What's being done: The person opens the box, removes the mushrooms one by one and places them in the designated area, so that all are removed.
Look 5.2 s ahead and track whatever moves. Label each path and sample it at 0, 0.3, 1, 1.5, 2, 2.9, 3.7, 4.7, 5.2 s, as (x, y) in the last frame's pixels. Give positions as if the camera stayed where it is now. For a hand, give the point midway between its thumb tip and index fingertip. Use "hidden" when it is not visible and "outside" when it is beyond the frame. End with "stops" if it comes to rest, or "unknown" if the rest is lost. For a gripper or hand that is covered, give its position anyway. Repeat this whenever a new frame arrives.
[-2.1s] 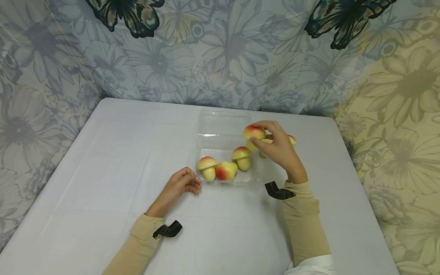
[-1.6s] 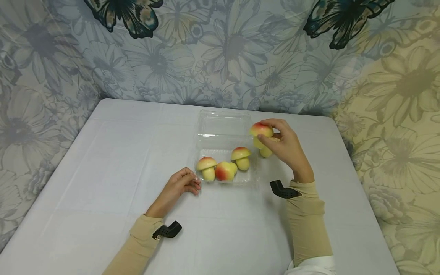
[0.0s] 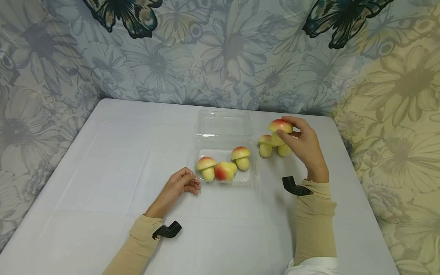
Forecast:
yellow toy mushroom with red cap: (279, 131) (282, 130) (291, 129) (296, 129) (300, 130) (306, 130) (309, 133) (308, 138) (308, 140)
right hand: (286, 124) (288, 124) (299, 123) (304, 122) (309, 122) (315, 124) (318, 126) (317, 129) (316, 131)

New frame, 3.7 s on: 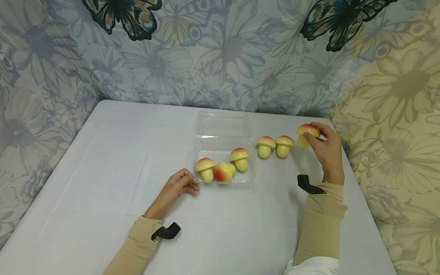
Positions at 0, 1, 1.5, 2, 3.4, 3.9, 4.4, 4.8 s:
yellow toy mushroom with red cap: (307, 134) (306, 139) (306, 141) (305, 143) (303, 146) stops
right hand: (316, 128) (315, 131) (314, 133) (313, 134) (309, 138) (308, 138) (309, 137) (312, 130)

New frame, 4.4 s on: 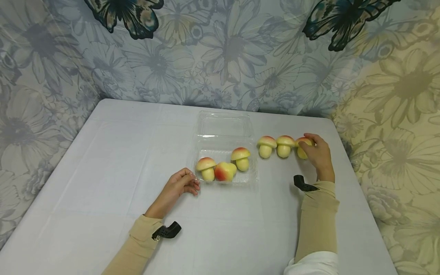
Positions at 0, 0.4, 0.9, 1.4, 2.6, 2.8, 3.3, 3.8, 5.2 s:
right hand: (310, 137) (313, 130) (304, 121) (292, 115) (255, 128) (250, 131) (243, 140) (239, 145) (239, 155)

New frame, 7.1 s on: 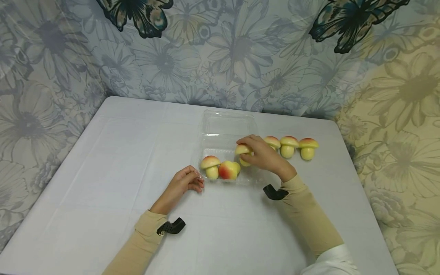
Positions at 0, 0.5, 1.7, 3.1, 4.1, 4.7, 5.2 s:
yellow toy mushroom with red cap: (244, 154) (246, 152) (253, 150) (270, 158) (273, 164) (274, 167) (273, 169)
right hand: (245, 150) (247, 148) (255, 145) (273, 155) (277, 159) (277, 162) (276, 164)

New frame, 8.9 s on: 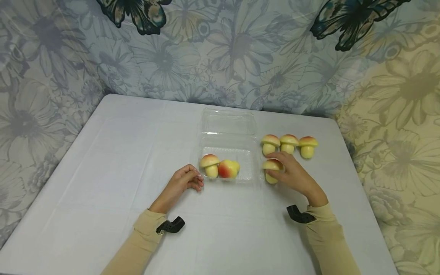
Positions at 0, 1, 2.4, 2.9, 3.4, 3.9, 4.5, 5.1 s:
right hand: (273, 165) (273, 151) (255, 138) (244, 144) (237, 153) (233, 161) (230, 169) (230, 171)

